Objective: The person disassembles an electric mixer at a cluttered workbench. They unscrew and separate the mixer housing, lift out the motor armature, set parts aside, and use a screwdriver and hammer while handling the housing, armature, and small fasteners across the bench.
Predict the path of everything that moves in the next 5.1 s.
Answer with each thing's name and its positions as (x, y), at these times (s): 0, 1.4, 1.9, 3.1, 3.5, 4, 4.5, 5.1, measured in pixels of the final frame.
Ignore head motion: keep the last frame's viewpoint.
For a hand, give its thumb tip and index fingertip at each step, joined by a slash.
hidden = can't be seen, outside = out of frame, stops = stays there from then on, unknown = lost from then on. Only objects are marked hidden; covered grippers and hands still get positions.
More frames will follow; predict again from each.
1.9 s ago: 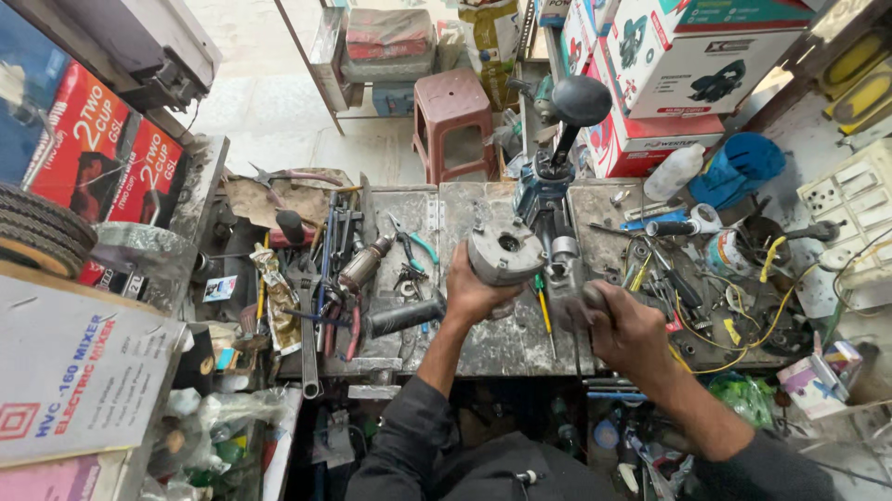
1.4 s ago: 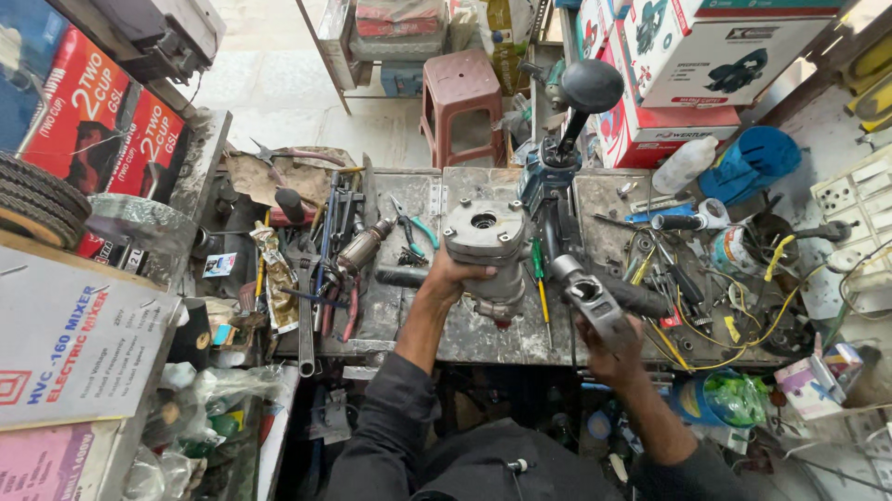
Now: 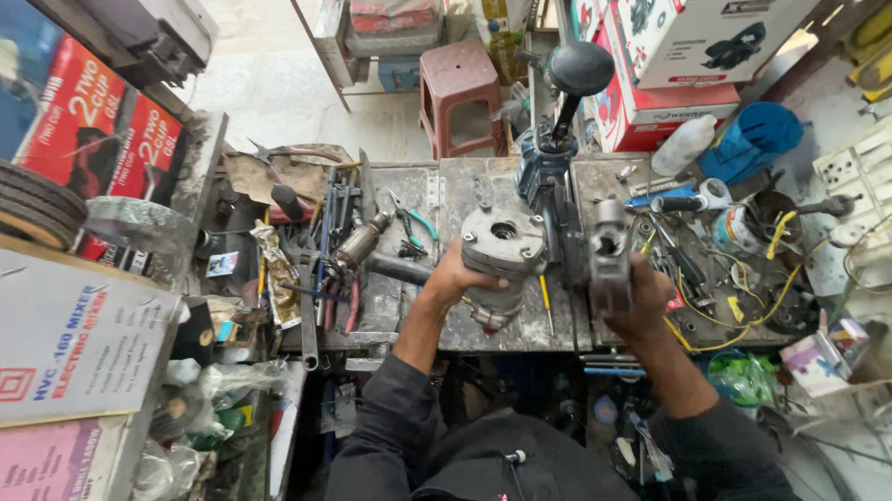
steel claw hammer: (610, 274) (638, 246) stops
round grey gearbox cover: (503, 239) (497, 251) (501, 257) (490, 238) (490, 238) (488, 232) stops
metal gearbox housing with side handle: (495, 298) (490, 284) (495, 289) (485, 276) (487, 279) (481, 274) stops
green and yellow screwdriver: (545, 294) (545, 294) hidden (535, 275) (543, 311) (531, 293) (540, 309) (548, 304)
left hand: (502, 287)/(502, 229) (504, 293)/(475, 218) (503, 296)/(491, 210) (493, 273)/(483, 199) (493, 272)/(481, 198) (493, 267)/(479, 196) (488, 262)/(474, 194) (486, 265)/(475, 196)
right hand: (596, 257)/(605, 246) (530, 297)/(537, 229) (495, 293)/(525, 227) (549, 302)/(533, 303) (550, 317)/(549, 312) (539, 315)/(537, 303) (550, 346)/(554, 314) (563, 343)/(563, 316)

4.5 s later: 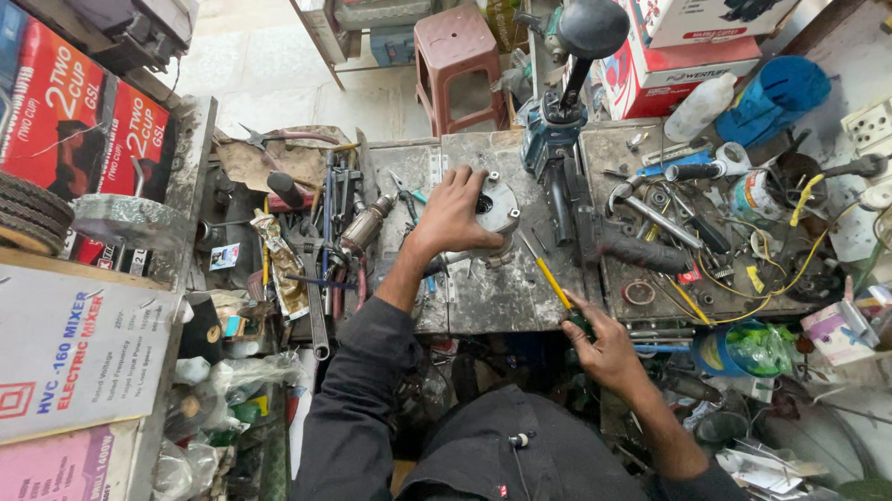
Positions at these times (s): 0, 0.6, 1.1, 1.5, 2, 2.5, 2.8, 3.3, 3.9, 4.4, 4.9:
round grey gearbox cover: (492, 207) (493, 210) (496, 209) (497, 211) (499, 215) (495, 210) (496, 210) (498, 216) (500, 218) (479, 191) (462, 201)
metal gearbox housing with side handle: (489, 253) (491, 253) (494, 255) (495, 257) (494, 262) (491, 256) (492, 257) (492, 259) (498, 259) (498, 234) (494, 236)
green and yellow screwdriver: (556, 288) (563, 284) (565, 282) (570, 284) (566, 289) (552, 284) (555, 284) (556, 289) (519, 278) stops
left hand: (497, 241)/(481, 170) (496, 244)/(481, 172) (500, 244)/(485, 171) (501, 248)/(486, 172) (500, 254)/(489, 177) (498, 251)/(486, 174) (497, 250)/(486, 175) (497, 253)/(488, 175) (503, 254)/(493, 184) (487, 227)/(471, 165) (445, 199)/(468, 188)
right hand: (565, 325)/(568, 291) (578, 321)/(577, 292) (584, 321)/(582, 291) (588, 320)/(581, 291) (586, 329)/(581, 293) (564, 322)/(564, 295) (567, 315)/(566, 292) (557, 323)/(566, 293) (490, 275)/(531, 208) (487, 259)/(511, 207) (505, 250)/(508, 212)

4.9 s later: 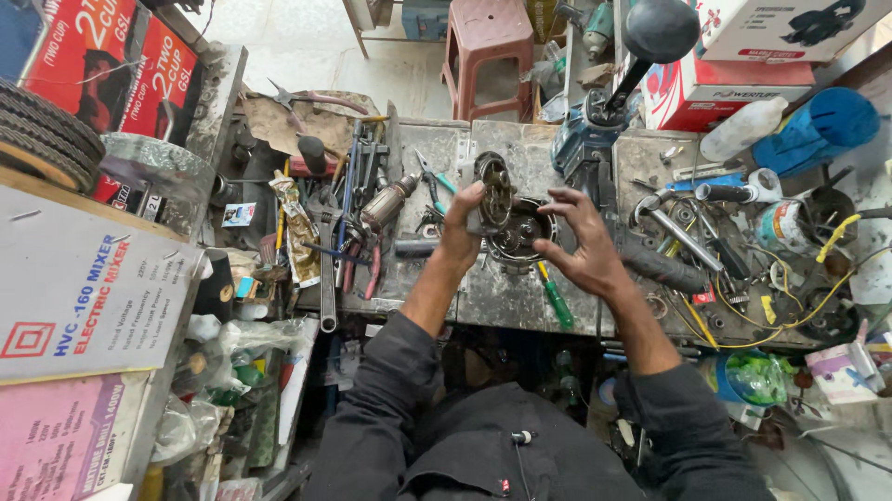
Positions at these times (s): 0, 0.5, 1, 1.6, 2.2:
round grey gearbox cover: (493, 192) (493, 189) (487, 188) (474, 178) (481, 181)
left hand: (476, 187)/(501, 179) (470, 179)/(502, 180) (465, 179)/(500, 177) (447, 168)/(480, 160) (475, 149)/(498, 165)
right hand: (531, 247)/(539, 210) (525, 257)/(510, 225) (530, 253)/(510, 220) (525, 251)/(512, 223) (529, 267)/(520, 239)

